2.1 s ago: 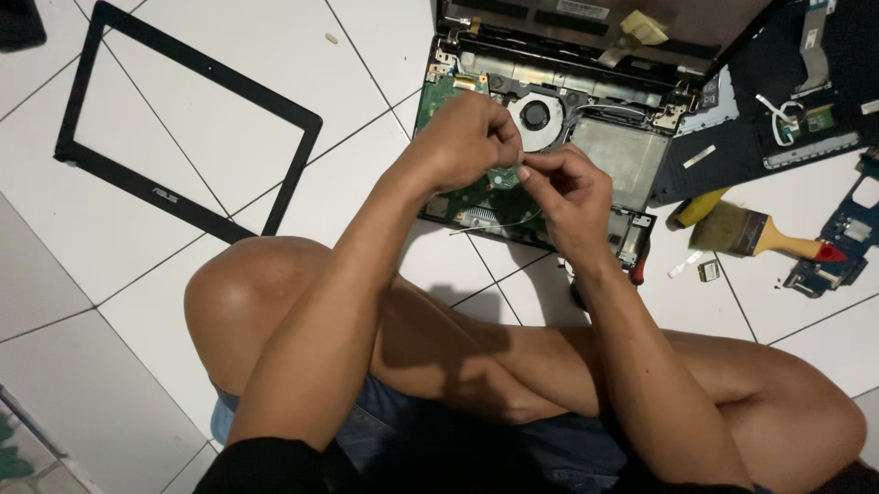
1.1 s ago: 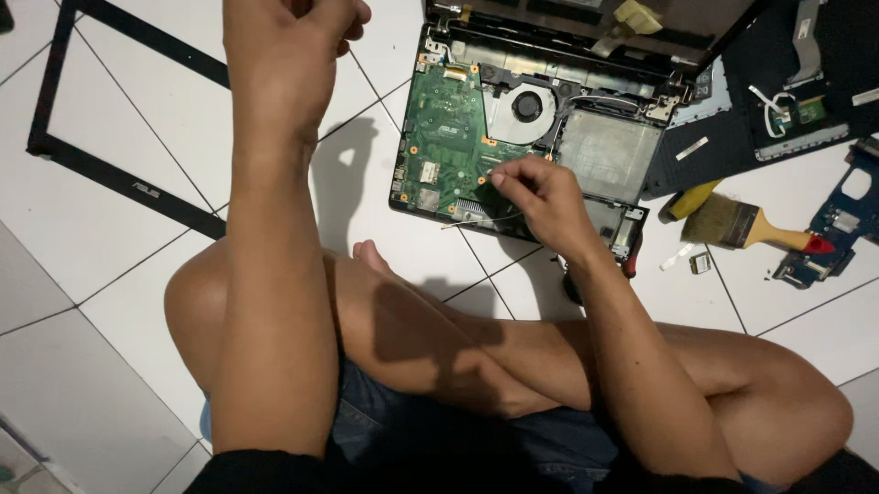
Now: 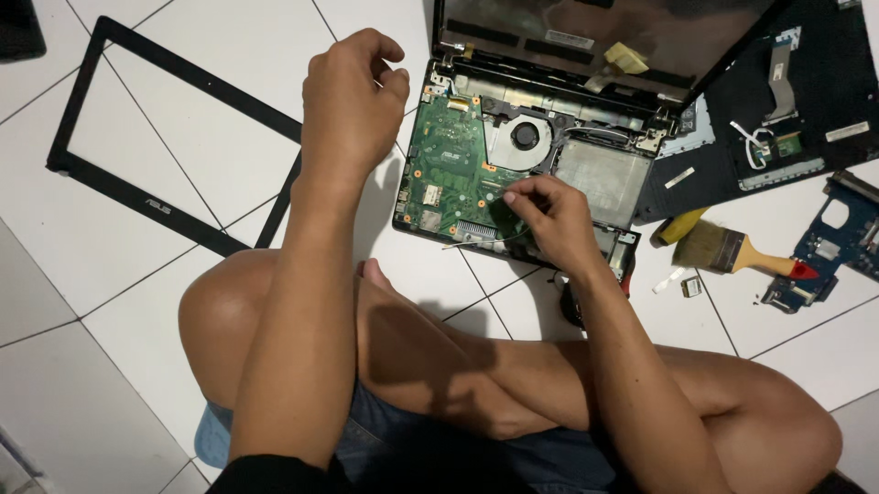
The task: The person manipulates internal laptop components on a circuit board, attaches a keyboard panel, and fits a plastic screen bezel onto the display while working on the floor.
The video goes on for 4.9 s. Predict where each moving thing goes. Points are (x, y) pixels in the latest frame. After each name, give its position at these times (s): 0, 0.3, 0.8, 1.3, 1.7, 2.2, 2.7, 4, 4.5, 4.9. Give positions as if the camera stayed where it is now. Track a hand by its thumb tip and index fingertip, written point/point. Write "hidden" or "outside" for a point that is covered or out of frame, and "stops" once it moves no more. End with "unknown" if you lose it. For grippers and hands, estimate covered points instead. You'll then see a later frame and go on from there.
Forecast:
thin white antenna wire: (508, 237) (507, 237) (523, 228) (542, 217) stops
left hand: (394, 75)/(401, 61) (396, 79)/(405, 64) (397, 83)/(407, 66) (405, 82)/(406, 68) (409, 86)/(410, 73) (416, 91)/(414, 73) (424, 97)/(422, 80) (430, 108)/(431, 90) (429, 107)/(427, 93) (430, 108)/(424, 85)
right hand: (507, 196)/(506, 195) (510, 197)/(507, 194) (542, 179)/(542, 171) (579, 161)/(580, 161) (578, 161)/(574, 144) (617, 154)/(617, 141) (551, 179)/(553, 156) (546, 177)/(540, 169) (534, 207)/(527, 198) (600, 169)/(597, 157)

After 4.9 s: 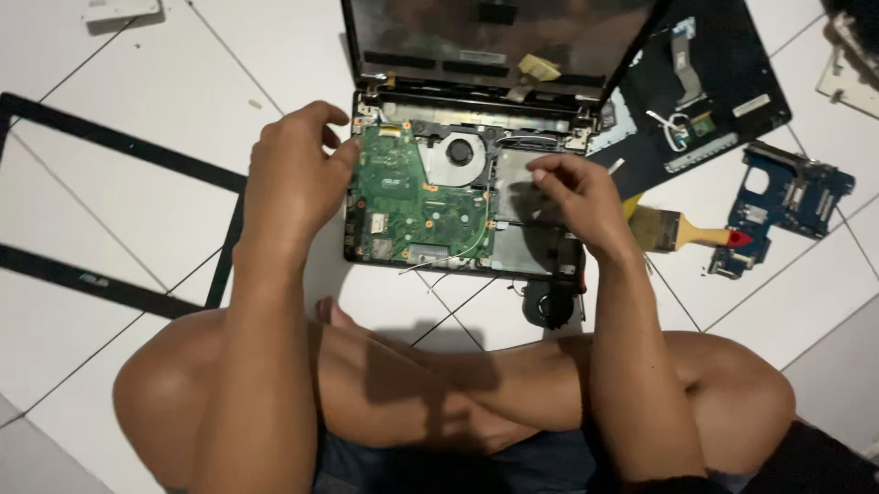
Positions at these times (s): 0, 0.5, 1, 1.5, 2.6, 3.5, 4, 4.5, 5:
open laptop with exposed motherboard: (468, 137) (468, 137) (468, 137) (468, 137) (466, 126) (413, 103) (401, 102) (410, 104) (421, 109)
long black laptop battery: hidden hidden hidden hidden hidden (602, 30) (609, 27) (654, 83) (785, 159)
thin white antenna wire: (481, 236) (495, 240) (497, 245) (489, 244) (462, 235) stops
left hand: (353, 144)/(344, 122) (413, 202)/(408, 179) (410, 203)/(400, 182) (404, 196)/(396, 177) (379, 171)/(359, 173) (303, 148)/(304, 174) (298, 154)/(292, 172) (311, 157)/(293, 167) (312, 114)/(305, 96)
right hand: (532, 176)/(528, 165) (481, 210)/(497, 213) (488, 211)/(491, 216) (491, 211)/(494, 217) (576, 180)/(581, 179) (546, 172)/(547, 151) (582, 119)/(612, 89) (657, 143)/(665, 144) (711, 218)/(728, 205)

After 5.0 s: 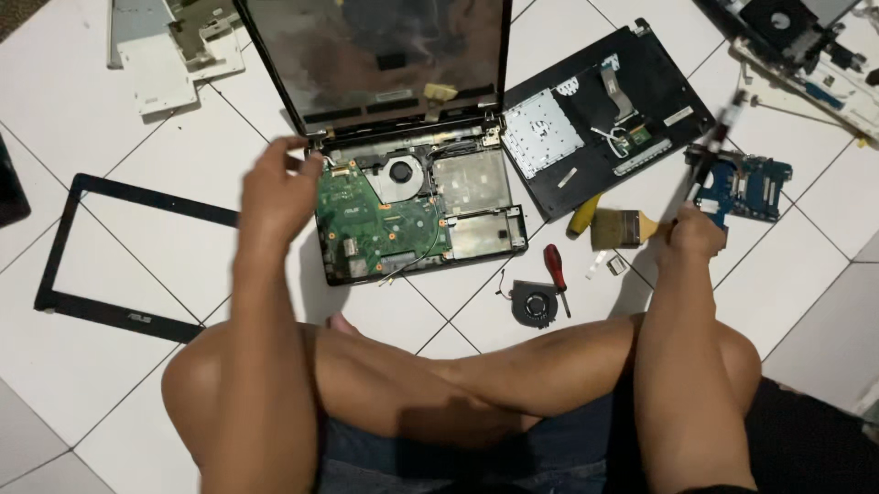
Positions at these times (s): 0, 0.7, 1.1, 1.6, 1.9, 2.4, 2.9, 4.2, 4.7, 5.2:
black keyboard panel: (604, 119) (604, 119) (604, 119) (606, 124) (612, 124) (617, 126) (633, 120) (610, 92) (510, 130) (507, 133)
left hand: (315, 154)/(310, 145) (215, 133)/(225, 127) (278, 138)/(286, 133) (292, 148)/(294, 148) (296, 150)/(301, 151) (303, 154)/(305, 153) (307, 154)/(307, 152) (359, 127)/(387, 136) (400, 165)/(411, 153) (416, 170)/(406, 156)
right hand: (672, 216)/(686, 204) (663, 205)/(678, 207) (642, 186)/(651, 197) (610, 168)/(623, 193) (619, 172)/(635, 189) (633, 173)/(642, 182) (648, 172)/(654, 173) (665, 172)/(670, 168) (575, 195)/(577, 184) (570, 211)/(572, 201)

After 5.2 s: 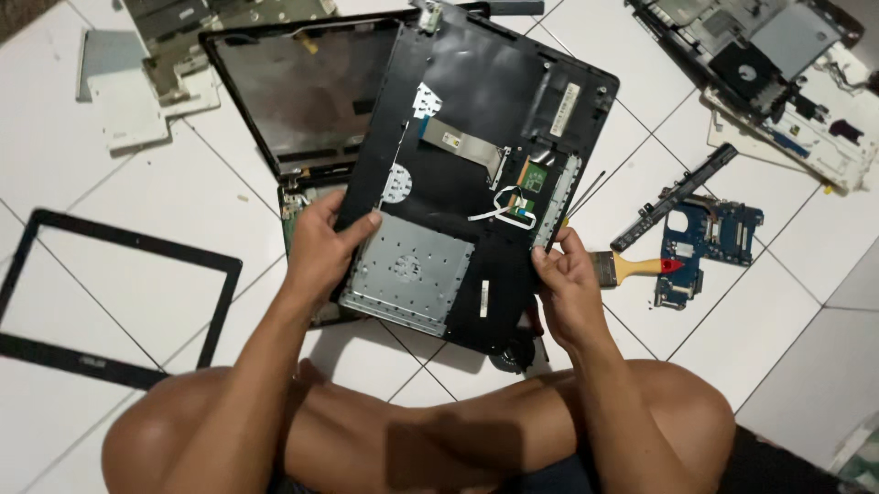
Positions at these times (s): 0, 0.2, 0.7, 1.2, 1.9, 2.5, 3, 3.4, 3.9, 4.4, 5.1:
black keyboard panel: (474, 181) (479, 193) (479, 193) (474, 189) (472, 191) (472, 188) (434, 308) (440, 309) (441, 310) (466, 198) (453, 209)
left hand: (383, 214)/(374, 199) (384, 213)/(366, 195) (380, 215)/(370, 199) (369, 205)/(367, 198) (370, 206)/(367, 200) (369, 205)/(367, 196) (380, 212)/(386, 207) (376, 221)/(396, 196) (390, 228)/(401, 216) (385, 226)/(386, 209) (412, 240)/(389, 210)
right hand: (542, 254)/(544, 243) (516, 260)/(522, 249) (510, 274)/(512, 268) (505, 274)/(510, 262) (503, 274)/(507, 258) (510, 278)/(515, 256) (535, 281)/(517, 267) (535, 306)/(523, 277) (560, 310)/(544, 277) (550, 247)/(565, 226) (555, 250)/(549, 227)

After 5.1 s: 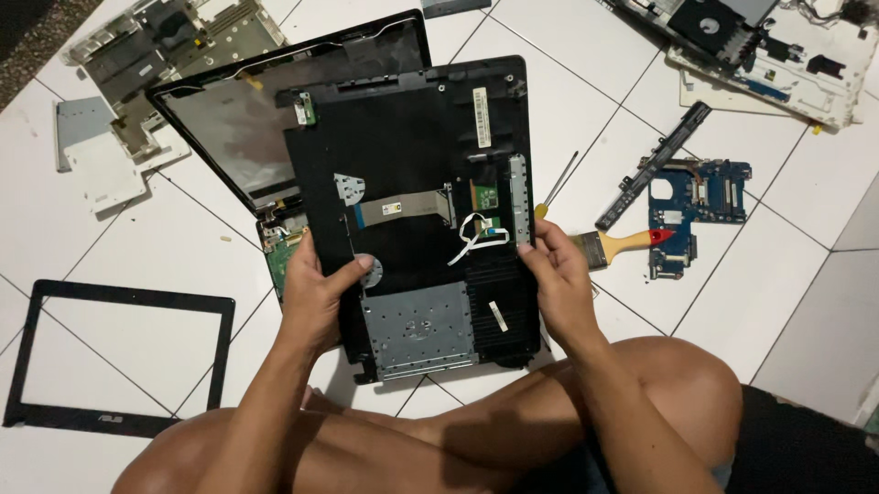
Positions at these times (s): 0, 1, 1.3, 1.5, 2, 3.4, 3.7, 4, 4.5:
black keyboard panel: (415, 220) (415, 231) (416, 232) (417, 230) (417, 230) (588, 179) (565, 189) (568, 189) (552, 128)
thin white antenna wire: hidden hidden hidden hidden hidden (379, 301) (367, 294) (371, 285) (384, 284)
left hand: (376, 257)/(350, 232) (364, 255)/(350, 233) (363, 255)/(350, 235) (362, 255)/(350, 235) (363, 258)/(354, 231) (311, 309)/(316, 305) (286, 297)/(293, 290) (305, 299)/(298, 279) (316, 308)/(314, 296)
right hand: (525, 243)/(516, 221) (506, 250)/(510, 219) (504, 250)/(509, 217) (506, 251)/(513, 215) (506, 250)/(510, 215) (673, 196)/(666, 191) (642, 201)/(623, 181) (642, 204)/(640, 194) (612, 141)/(624, 144)

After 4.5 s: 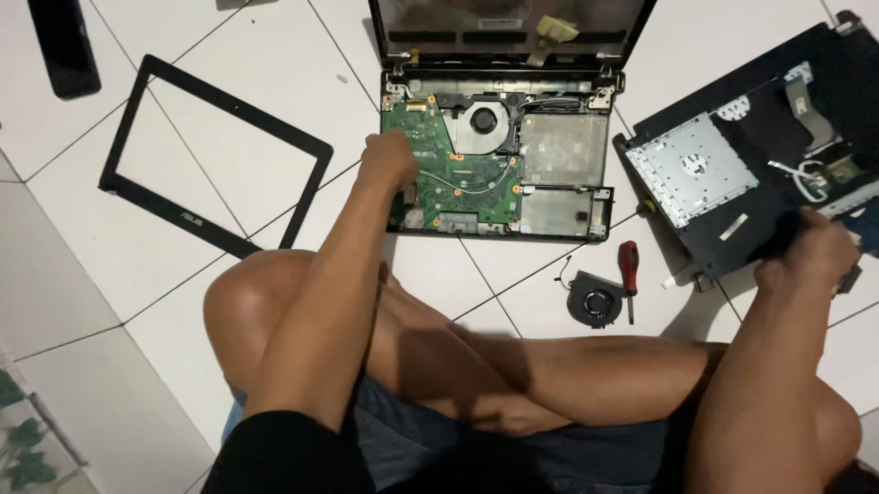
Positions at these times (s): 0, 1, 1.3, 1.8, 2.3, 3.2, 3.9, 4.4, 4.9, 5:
black keyboard panel: (760, 148) (751, 218) (724, 226) stops
thin white antenna wire: (470, 191) (467, 178) (468, 177) (469, 175) (466, 189) (508, 197) stops
left hand: (397, 173)/(401, 159) (401, 167)/(406, 164) (398, 167)/(403, 136) (402, 150)/(403, 153) (411, 162)/(414, 161) (275, 22)/(232, 35) (241, 19)/(231, 8) (255, 26)/(249, 19) (283, 40)/(260, 43) (291, 42)/(251, 48)
right hand: (804, 203)/(814, 215) (785, 298)/(746, 275) (776, 298)/(829, 303) (442, 247)/(426, 202) (454, 230)/(452, 201) (462, 204)/(458, 203) (456, 207)/(453, 206) stops

